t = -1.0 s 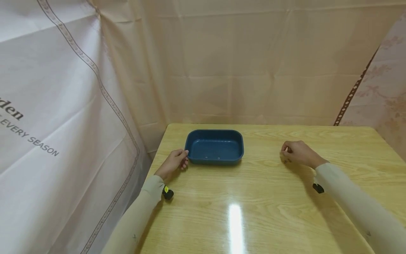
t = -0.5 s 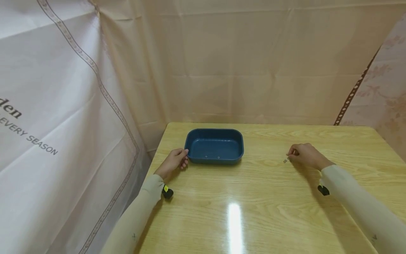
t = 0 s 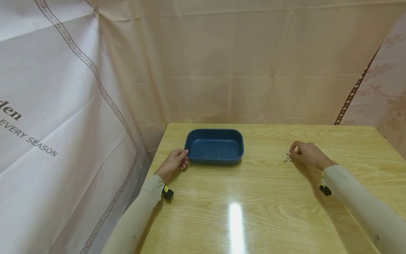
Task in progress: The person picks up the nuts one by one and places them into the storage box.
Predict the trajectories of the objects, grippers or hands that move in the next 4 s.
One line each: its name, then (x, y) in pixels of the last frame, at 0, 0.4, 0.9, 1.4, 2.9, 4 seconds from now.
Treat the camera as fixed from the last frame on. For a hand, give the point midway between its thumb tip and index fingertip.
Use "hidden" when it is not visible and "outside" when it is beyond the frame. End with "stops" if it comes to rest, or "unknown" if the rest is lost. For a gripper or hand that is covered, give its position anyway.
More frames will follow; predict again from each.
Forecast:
small metal nut: hidden hidden (288, 155) (286, 154) (286, 151) (276, 148)
right hand: (290, 154) (290, 156) (288, 155) (286, 157) (287, 150) (277, 147)

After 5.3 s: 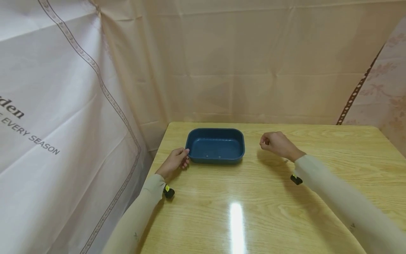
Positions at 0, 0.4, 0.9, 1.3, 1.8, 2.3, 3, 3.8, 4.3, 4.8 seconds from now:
small metal nut: (261, 147) (255, 147) (248, 146) (240, 146) (233, 147) (229, 148) (222, 152) (217, 153) (215, 158) (215, 158)
right hand: (262, 145) (256, 145) (249, 144) (240, 145) (233, 146) (228, 148) (221, 153) (217, 153) (221, 148) (230, 146)

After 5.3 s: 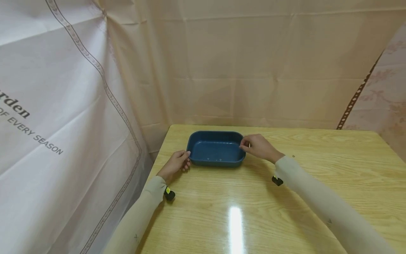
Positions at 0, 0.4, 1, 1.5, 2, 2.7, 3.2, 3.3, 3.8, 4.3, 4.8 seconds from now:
right hand: (241, 148) (251, 149) (269, 151) (283, 159) (289, 164) (293, 166) (292, 166) (292, 166) (294, 167) stops

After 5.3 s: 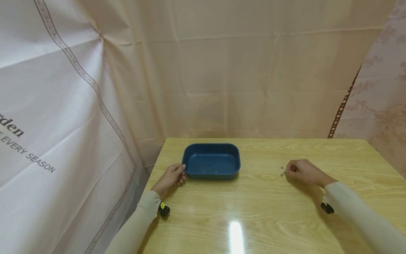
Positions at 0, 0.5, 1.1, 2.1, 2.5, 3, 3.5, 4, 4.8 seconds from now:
small metal nut: (286, 174) (286, 173) (285, 171) (276, 168) (272, 166) (265, 164) (259, 163) (248, 162) (236, 161)
right hand: (287, 173) (287, 172) (286, 172) (276, 168) (271, 167) (265, 165) (259, 163) (248, 162) (237, 162)

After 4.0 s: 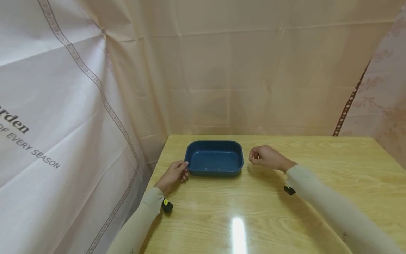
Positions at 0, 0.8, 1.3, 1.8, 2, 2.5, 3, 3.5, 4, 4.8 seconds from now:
small metal nut: (251, 160) (239, 159) (230, 159) (220, 161) (216, 163) (211, 167) (209, 167) hidden hidden hidden
right hand: (251, 160) (240, 160) (230, 159) (220, 162) (216, 163) (210, 167) (209, 167) (213, 162) (222, 157) (240, 154)

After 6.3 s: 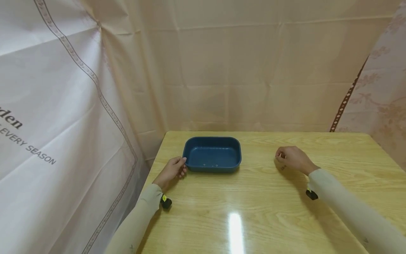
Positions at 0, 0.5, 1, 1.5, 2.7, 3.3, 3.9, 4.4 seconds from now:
right hand: (277, 158) (288, 162) (293, 163) (293, 164) (289, 165) (291, 166) (289, 165) (286, 162)

